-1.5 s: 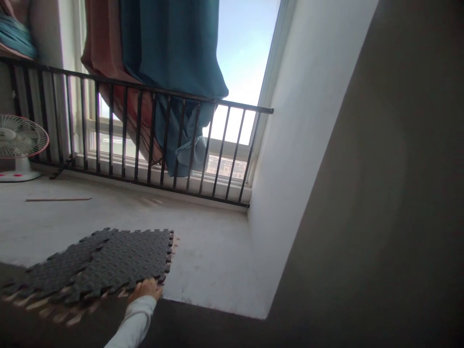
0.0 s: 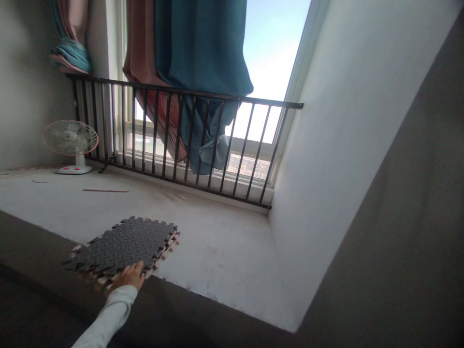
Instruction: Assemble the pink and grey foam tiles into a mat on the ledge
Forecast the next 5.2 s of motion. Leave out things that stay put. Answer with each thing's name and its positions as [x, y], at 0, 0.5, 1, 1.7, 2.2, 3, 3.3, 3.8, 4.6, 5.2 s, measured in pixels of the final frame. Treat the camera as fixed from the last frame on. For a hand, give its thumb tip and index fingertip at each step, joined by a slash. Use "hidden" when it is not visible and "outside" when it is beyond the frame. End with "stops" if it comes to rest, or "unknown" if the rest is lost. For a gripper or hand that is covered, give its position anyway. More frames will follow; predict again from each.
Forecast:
grey foam tile: [126, 245] [220, 281] [233, 290] [242, 285] [247, 279] [247, 278] [247, 278] [248, 276] [247, 277] [252, 278]
pink foam tile: [128, 252] [128, 252] [128, 252] [128, 252] [128, 252] [128, 252] [128, 252] [129, 249] [162, 255] [201, 265]
left hand: [140, 272]/[142, 266] [252, 346]/[258, 312] [202, 336]/[199, 305] [210, 310]/[210, 296] [213, 301]/[217, 290] [215, 300]/[218, 291] [206, 292]/[207, 281] [125, 281]/[120, 283] [184, 278]/[185, 274] [234, 311]/[234, 292]

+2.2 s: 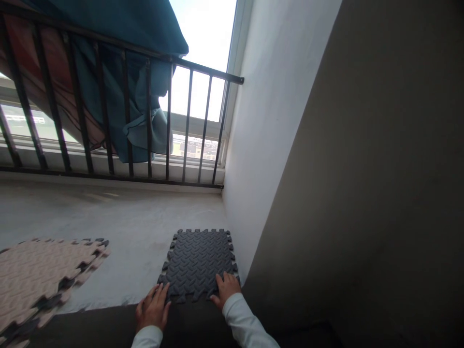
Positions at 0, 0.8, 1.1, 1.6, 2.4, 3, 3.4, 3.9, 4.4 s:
pink foam tile: [33, 280] [33, 280] [33, 280] outside [66, 283] [142, 270] [140, 270] [133, 268] [129, 268]
left hand: [162, 299]/[168, 285] [164, 297]/[168, 286] [150, 295]/[152, 282] outside [116, 294]/[117, 289] [186, 297]/[186, 279] [186, 294]/[187, 277] [174, 290]/[178, 275] [170, 293]/[179, 278]
right hand: [212, 300]/[217, 275] [216, 288]/[220, 269] [217, 286]/[220, 267] [217, 281]/[216, 271] [218, 286]/[217, 271] [220, 286]/[218, 264] [219, 287]/[217, 264] stops

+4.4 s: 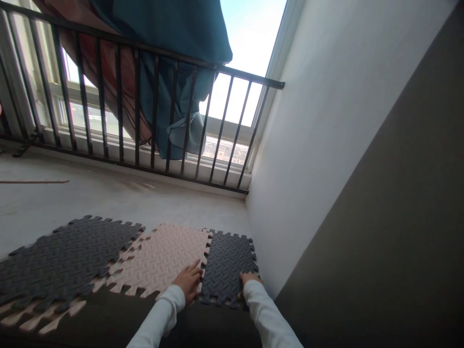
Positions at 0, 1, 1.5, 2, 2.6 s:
left hand: [195, 294]/[203, 279] [183, 279]/[187, 273] [184, 282]/[188, 276] [183, 285]/[189, 276] [190, 291]/[189, 274]

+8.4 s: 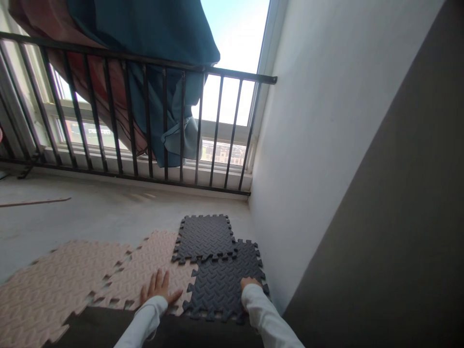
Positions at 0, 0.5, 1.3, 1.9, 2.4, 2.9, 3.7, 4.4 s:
grey foam tile: [205, 237] [205, 238] [226, 226] [228, 222] stops

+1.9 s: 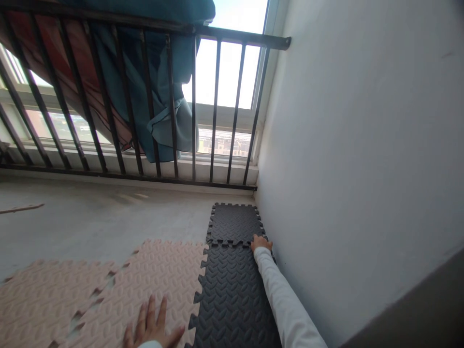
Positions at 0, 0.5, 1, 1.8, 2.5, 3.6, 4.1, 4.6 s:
pink foam tile: [49, 303] [49, 303] [49, 303] [49, 303] [49, 303] [49, 303] outside outside
left hand: [178, 322]/[163, 298] [178, 321]/[164, 299] [178, 320]/[164, 298] [179, 320]/[165, 298] [181, 321]/[166, 298] [181, 325]/[168, 298] outside outside
right hand: [253, 242]/[253, 239] [253, 246]/[254, 246] [247, 253]/[250, 244] [229, 251]/[233, 242] [211, 252]/[215, 241] [229, 245]/[235, 238] [250, 278]/[248, 264] [252, 287]/[253, 259]

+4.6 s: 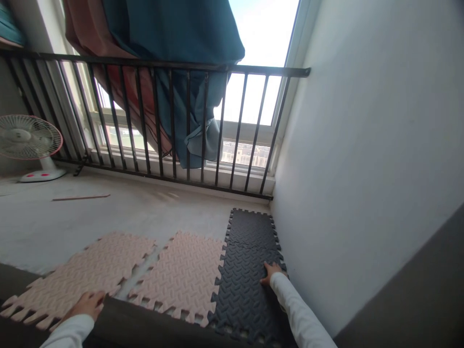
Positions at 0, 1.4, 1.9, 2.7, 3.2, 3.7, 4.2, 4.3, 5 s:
pink foam tile: [86, 276] [209, 218] stops
left hand: [95, 299]/[104, 299] [227, 234]/[228, 234] [227, 237]/[229, 237] [232, 248]/[227, 237] [222, 244]/[215, 239] [221, 247]/[217, 242] [208, 236]/[207, 236] [208, 236]/[207, 237] [196, 239]/[192, 234]

